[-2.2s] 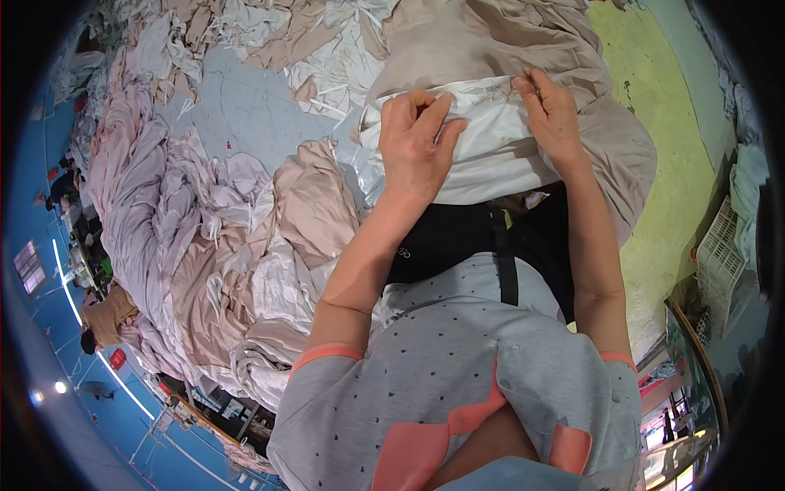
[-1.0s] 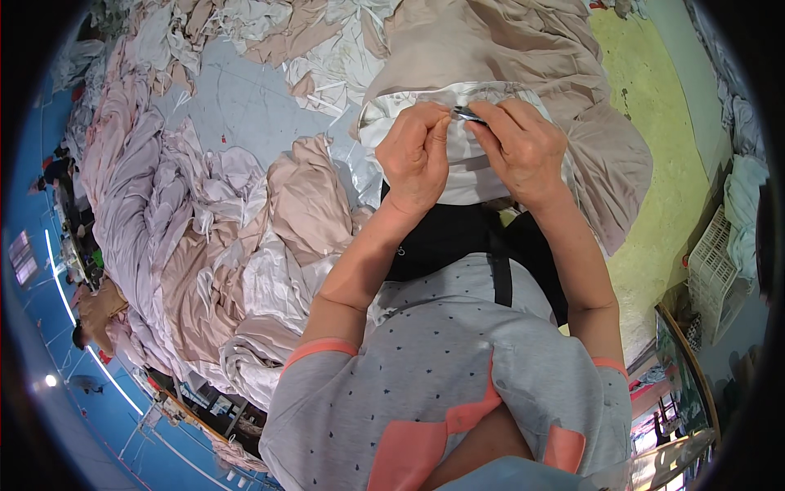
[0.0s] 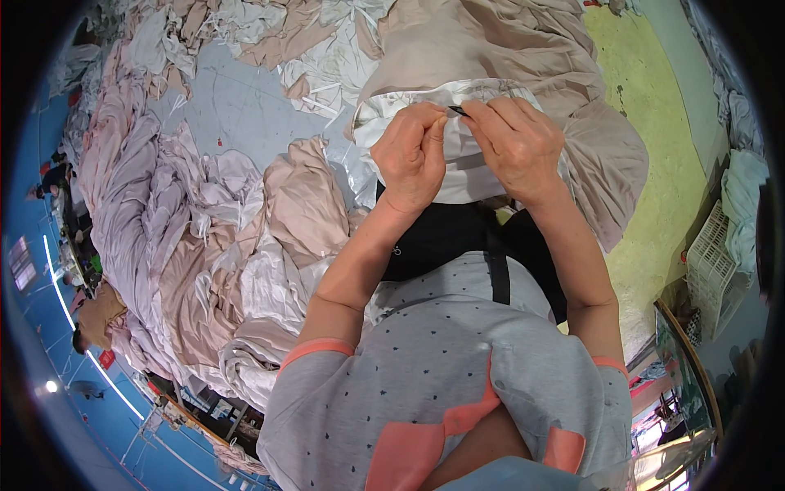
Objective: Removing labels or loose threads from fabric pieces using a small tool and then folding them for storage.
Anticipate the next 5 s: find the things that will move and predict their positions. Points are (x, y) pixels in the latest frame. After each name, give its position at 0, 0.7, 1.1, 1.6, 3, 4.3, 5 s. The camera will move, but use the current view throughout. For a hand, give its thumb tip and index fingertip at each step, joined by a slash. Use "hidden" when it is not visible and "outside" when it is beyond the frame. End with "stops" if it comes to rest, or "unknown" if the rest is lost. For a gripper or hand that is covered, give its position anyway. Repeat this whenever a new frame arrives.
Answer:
beige and white fabric piece: (481, 83) (500, 88) (498, 85) (470, 80) (472, 81) (459, 68) (473, 84)
black thread snips: (461, 112) (559, 130) (526, 95) (504, 83) (511, 85) (429, 97) (550, 99)
right hand: (476, 123)/(474, 108) (537, 136)/(558, 110) (513, 105)/(528, 100) (482, 92)/(485, 99) (488, 88)/(492, 96) (441, 109)/(440, 91) (523, 104)/(536, 76)

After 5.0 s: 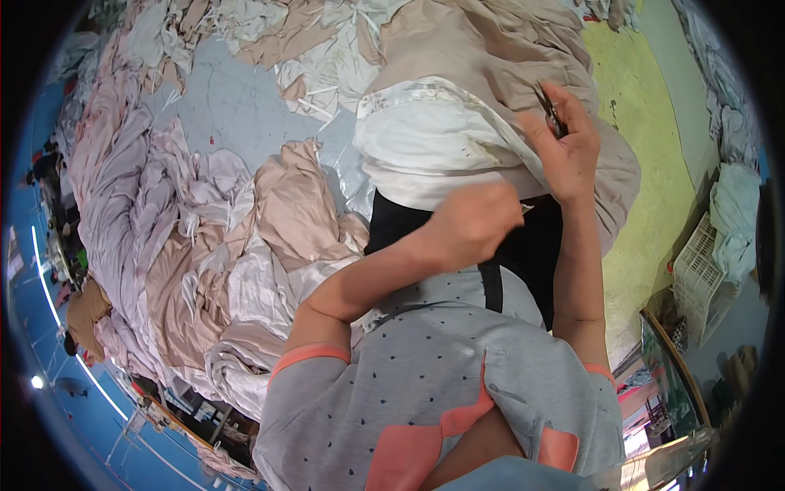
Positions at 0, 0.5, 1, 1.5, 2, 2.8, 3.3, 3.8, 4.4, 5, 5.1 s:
beige and white fabric piece: (478, 96) (502, 103) (497, 115) (492, 130) (535, 154) (554, 191) (480, 131) (500, 148) (485, 132) (486, 135) (465, 118)
black thread snips: (552, 114) (530, 146) (506, 185) (537, 214) (606, 255) (596, 288) (610, 269) (606, 247) (547, 181) (545, 174) (575, 183)
left hand: (506, 217)/(510, 215) (455, 109)/(461, 87) (392, 148)/(405, 141) (359, 151)/(366, 148) (427, 145)/(439, 101) (156, 104)/(154, 97) (241, 95)/(238, 76) (197, 101)/(190, 90) (220, 101)/(212, 96) stops
right hand: (525, 118)/(539, 91) (527, 150)/(528, 131) (514, 184)/(509, 172) (543, 218)/(544, 195) (599, 259)/(616, 241) (598, 274)/(607, 271) (604, 253)/(613, 245) (589, 247)/(598, 237) (554, 192)/(563, 185) (551, 183)/(563, 183) (572, 191)/(581, 191)

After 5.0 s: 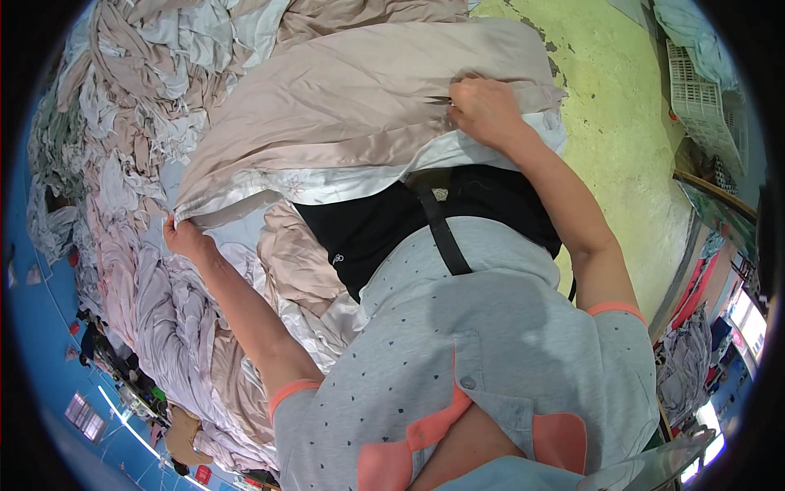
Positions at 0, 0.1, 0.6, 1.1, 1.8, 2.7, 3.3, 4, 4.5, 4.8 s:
beige and white fabric piece: (374, 108) (369, 106) (364, 110) (380, 106) (401, 113) (412, 114) (415, 121) stops
black thread snips: (443, 101) (468, 87) (525, 93) (590, 108) (538, 237) (524, 181) (518, 182) stops
left hand: (182, 212)/(176, 210) (181, 214)/(175, 212) (178, 213)/(171, 213) (182, 212)/(175, 211) (506, 180)/(514, 193) (477, 166)/(482, 176) (481, 167)/(486, 176) (486, 175)/(491, 183) (488, 181)/(492, 189) (490, 182)/(493, 190)
right hand: (454, 104)/(466, 96) (471, 95)/(481, 89) (463, 106)/(471, 98) (568, 107)/(574, 115) (519, 233)/(525, 232) (514, 188)/(520, 168) (513, 190)/(520, 172) (519, 190)/(527, 172) (522, 192)/(528, 177) (523, 190)/(528, 178)

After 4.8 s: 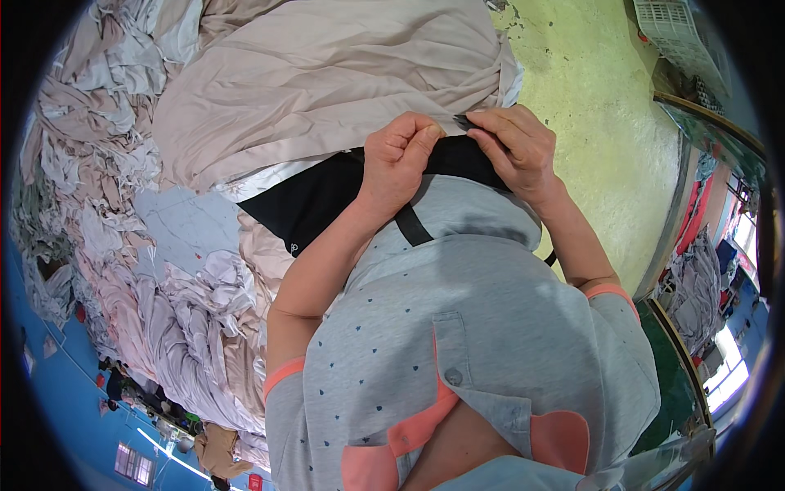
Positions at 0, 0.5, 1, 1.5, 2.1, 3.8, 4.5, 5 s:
beige and white fabric piece: (340, 88) (340, 89) (332, 92) (305, 94) (298, 95) (305, 98) (269, 104) (273, 103)
black thread snips: (466, 123) (465, 122) (483, 115) (476, 104) (394, 135) hidden (267, 124) (232, 124)
left hand: (433, 131)/(440, 138) (437, 134)/(442, 143) (415, 174)/(410, 177) (426, 96)/(411, 79) (397, 163)/(402, 146) (209, 243)/(207, 235) (215, 188)/(221, 193) (217, 173)/(223, 174)
right hand: (477, 132)/(478, 117) (477, 131)/(477, 116) (482, 125)/(484, 106) (464, 107)/(463, 78) (400, 133)/(373, 107) unknown

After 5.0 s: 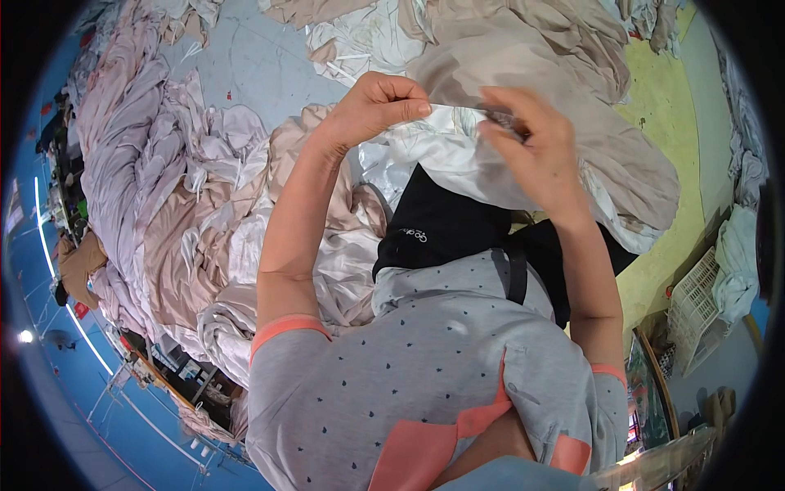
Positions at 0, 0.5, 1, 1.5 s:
beige and white fabric piece: (527, 141) (507, 128) (498, 114) (494, 109)
black thread snips: (510, 124) (547, 107) (629, 116) (635, 117)
left hand: (428, 113)/(424, 116) (399, 134)/(397, 129) (374, 112)/(378, 102) (365, 103)/(366, 101)
right hand: (497, 123)/(497, 94) (524, 119)/(529, 123) (608, 123)/(608, 123) (617, 125)/(618, 126)

